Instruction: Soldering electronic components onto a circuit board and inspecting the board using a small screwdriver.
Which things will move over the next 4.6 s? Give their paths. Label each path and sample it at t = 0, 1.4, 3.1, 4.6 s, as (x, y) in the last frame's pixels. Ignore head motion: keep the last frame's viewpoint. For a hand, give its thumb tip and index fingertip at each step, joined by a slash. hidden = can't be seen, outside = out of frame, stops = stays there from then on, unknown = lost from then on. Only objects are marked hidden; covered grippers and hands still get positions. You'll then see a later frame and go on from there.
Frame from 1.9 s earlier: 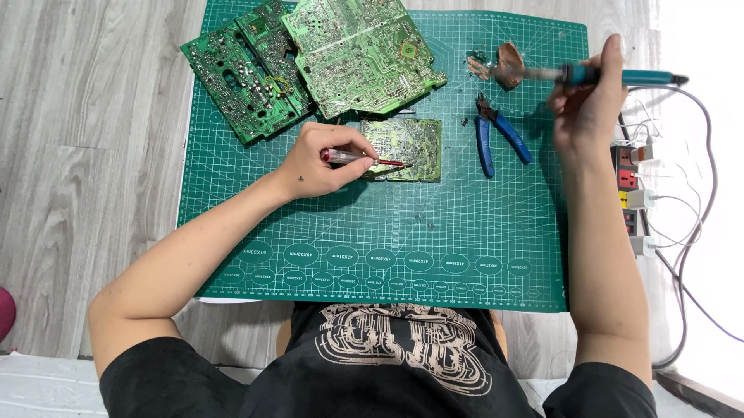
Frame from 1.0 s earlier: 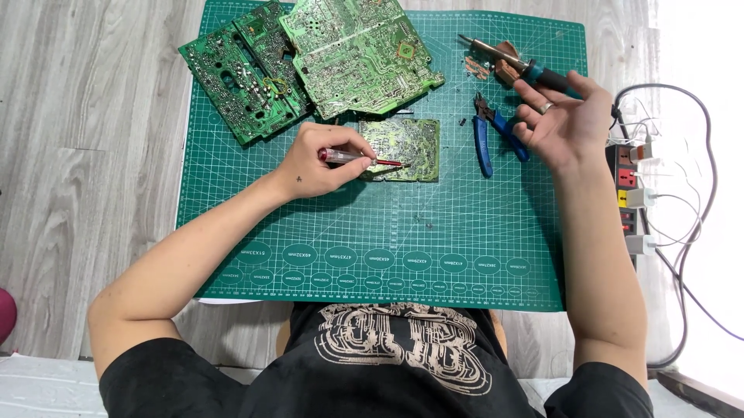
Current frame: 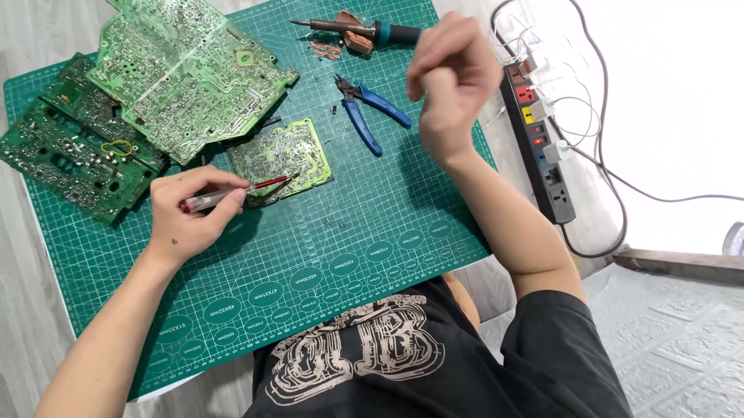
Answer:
clear and red tester screwdriver: (235, 193) (231, 184) (212, 172) (206, 181)
white charging cable: hidden hidden (565, 89) (399, 93)
left hand: (240, 193)/(242, 183) (234, 185)/(236, 176) (212, 175)/(214, 167) (204, 185)/(181, 177)
right hand: (426, 64)/(424, 63) (581, 89)/(572, 50) outside (298, 138)/(288, 138)

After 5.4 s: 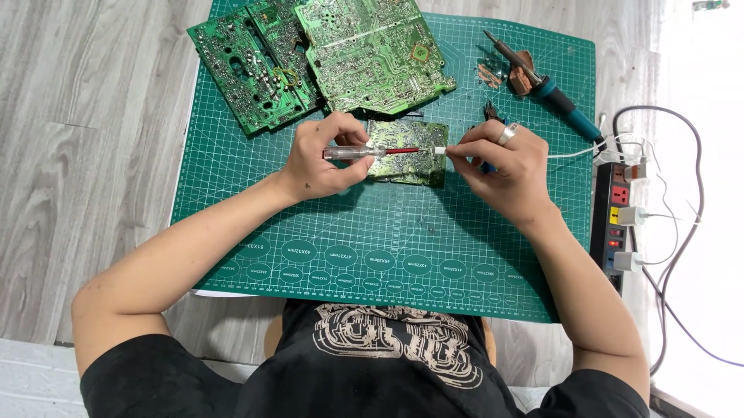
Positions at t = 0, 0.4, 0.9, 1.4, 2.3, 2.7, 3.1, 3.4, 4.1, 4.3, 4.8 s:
clear and red tester screwdriver: (375, 152) (377, 152) (378, 150) (379, 153) (379, 156) (381, 145) (349, 110) (354, 118) (375, 136) stops
white charging cable: (570, 156) (569, 157) (570, 159) (572, 155) (572, 149) (572, 148) (570, 149) (565, 150) (551, 166) stops
left hand: (375, 152)/(365, 141) (376, 154)/(366, 143) (378, 152)/(370, 144) (378, 154)/(372, 155) (379, 157)/(372, 156) (376, 147)/(373, 140) (358, 112)/(355, 85) (359, 115)/(338, 54) (361, 119)/(353, 89) stops
right hand: (454, 145)/(452, 153) (455, 146)/(454, 155) (455, 146)/(455, 153) (459, 144)/(454, 146) (461, 142)/(456, 144) (458, 142)/(455, 141) (457, 146)/(454, 139) (448, 157)/(446, 148) (423, 192)/(420, 187) (426, 188)/(422, 184) (426, 187)/(424, 184)

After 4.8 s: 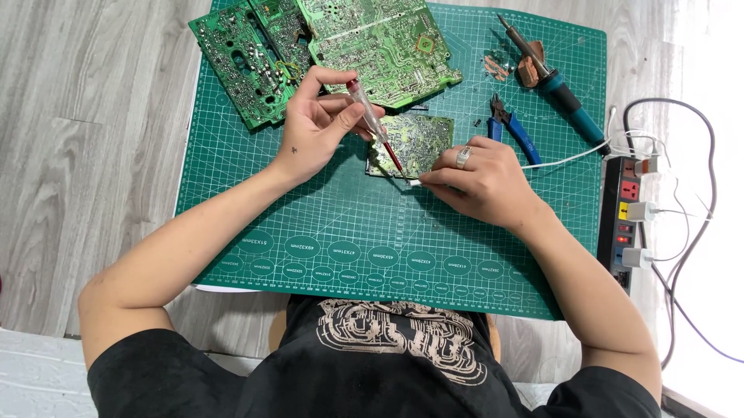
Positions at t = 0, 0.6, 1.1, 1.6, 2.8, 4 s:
clear and red tester screwdriver: (379, 131) (380, 132) (381, 164) (371, 151) (385, 146) (389, 152)
left hand: (363, 114)/(354, 81) (362, 110)/(358, 84) (377, 117)/(384, 108) (374, 122)/(360, 96) (376, 139)/(365, 106) (381, 146)/(369, 115)
right hand: (428, 182)/(427, 179) (429, 179)/(426, 177) (434, 170)/(436, 176) (419, 196)/(426, 199) (425, 194)/(423, 189) (426, 196)/(429, 192)

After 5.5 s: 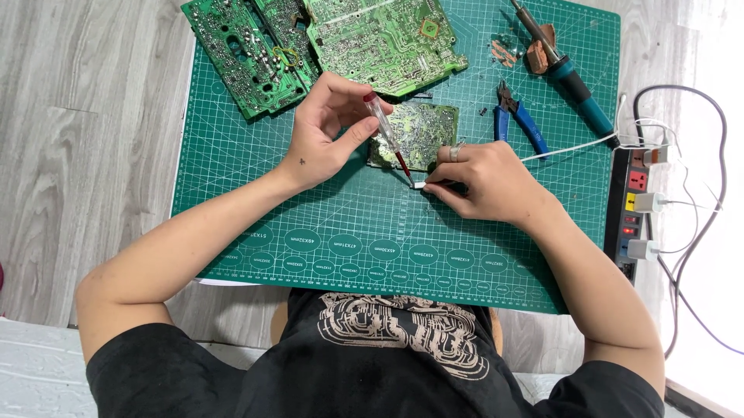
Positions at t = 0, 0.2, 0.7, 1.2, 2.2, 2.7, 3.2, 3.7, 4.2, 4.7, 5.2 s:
clear and red tester screwdriver: (391, 138) (387, 133) (380, 116) (380, 114) (377, 106) (375, 105) (375, 105) (370, 103) (356, 102) (378, 101) (378, 98)
white charging cable: (561, 150) (564, 145) (567, 143) (568, 142) (568, 141) (568, 141) (566, 141) (564, 137) (564, 142) (567, 164) (569, 161)
left hand: (377, 126)/(367, 96) (370, 121)/(356, 91) (356, 104)/(335, 79) (354, 102)/(331, 78) (347, 92)/(330, 67) (345, 94)/(328, 67) (344, 94)/(326, 67) (340, 92)/(319, 62) (331, 94)/(311, 64) (347, 84)/(338, 57) (348, 79)/(342, 52)
right hand: (434, 185)/(437, 183) (437, 179)/(439, 179) (447, 169)/(450, 169) (447, 162)/(453, 164) (444, 159)/(445, 156) (444, 159)/(445, 154) (443, 158)/(444, 153) (441, 162)/(441, 151) (425, 178)/(425, 168) (409, 234)/(406, 222) (405, 239)/(404, 221)

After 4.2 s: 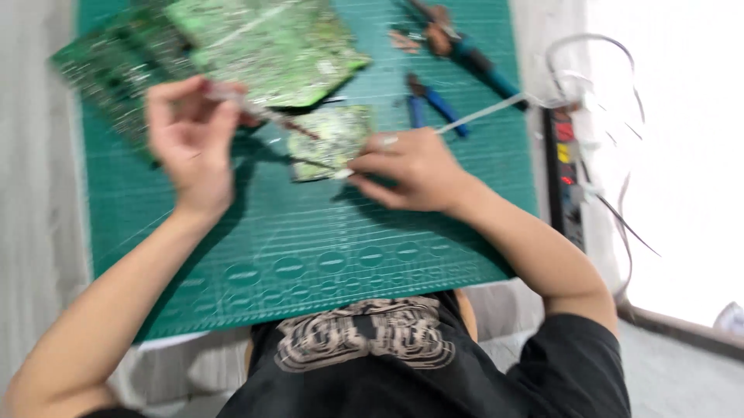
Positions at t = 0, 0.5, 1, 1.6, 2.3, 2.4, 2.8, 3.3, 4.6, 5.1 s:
clear and red tester screwdriver: (265, 114) (292, 107) (292, 104) (297, 107) (290, 112) (292, 117) (297, 121) (298, 127) (299, 132) (299, 134)
white charging cable: (479, 114) (495, 133) (496, 130) (499, 125) (491, 92) (490, 90) (489, 91) (487, 92) stops
left hand: (237, 110)/(202, 84) (254, 96)/(233, 71) (255, 91)/(235, 65) (261, 93)/(237, 70) (253, 91)/(225, 70) (254, 97)/(226, 76) (261, 104)/(234, 82) (264, 110)/(240, 89) (263, 123)/(235, 109) (266, 125)/(235, 114)
right hand: (355, 176)/(352, 166) (352, 236)/(346, 225) (351, 241)/(343, 224) (349, 223)/(342, 211) (377, 147)/(370, 147) (374, 152)/(367, 152) (375, 153)/(369, 162) (372, 163)/(371, 173) (369, 162)/(372, 179) (371, 159)/(374, 180)

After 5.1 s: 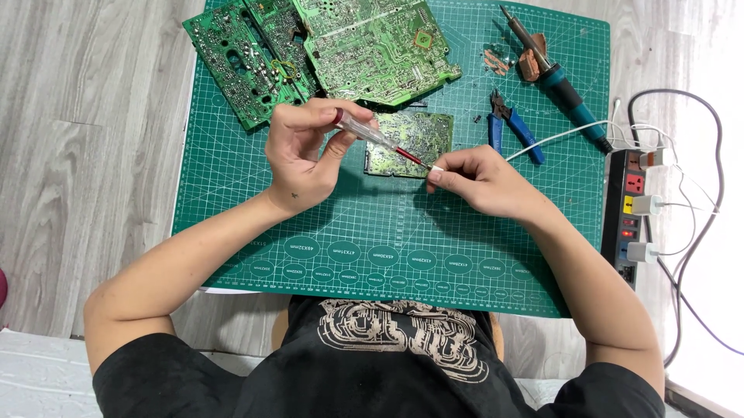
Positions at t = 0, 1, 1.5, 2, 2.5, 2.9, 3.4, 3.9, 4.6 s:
left hand: (354, 128)/(333, 113) (354, 131)/(330, 116) (372, 142)/(352, 121) (373, 137)/(353, 110) (370, 132)/(348, 107) (369, 131)/(346, 105) (369, 134)/(342, 95) stops
right hand: (432, 174)/(431, 195) (436, 164)/(435, 191) (430, 172)/(424, 196) (427, 171)/(420, 193) (429, 167)/(418, 182) (430, 166)/(419, 180) (424, 173)/(413, 186) (422, 173)/(414, 187) (422, 175)/(418, 191)

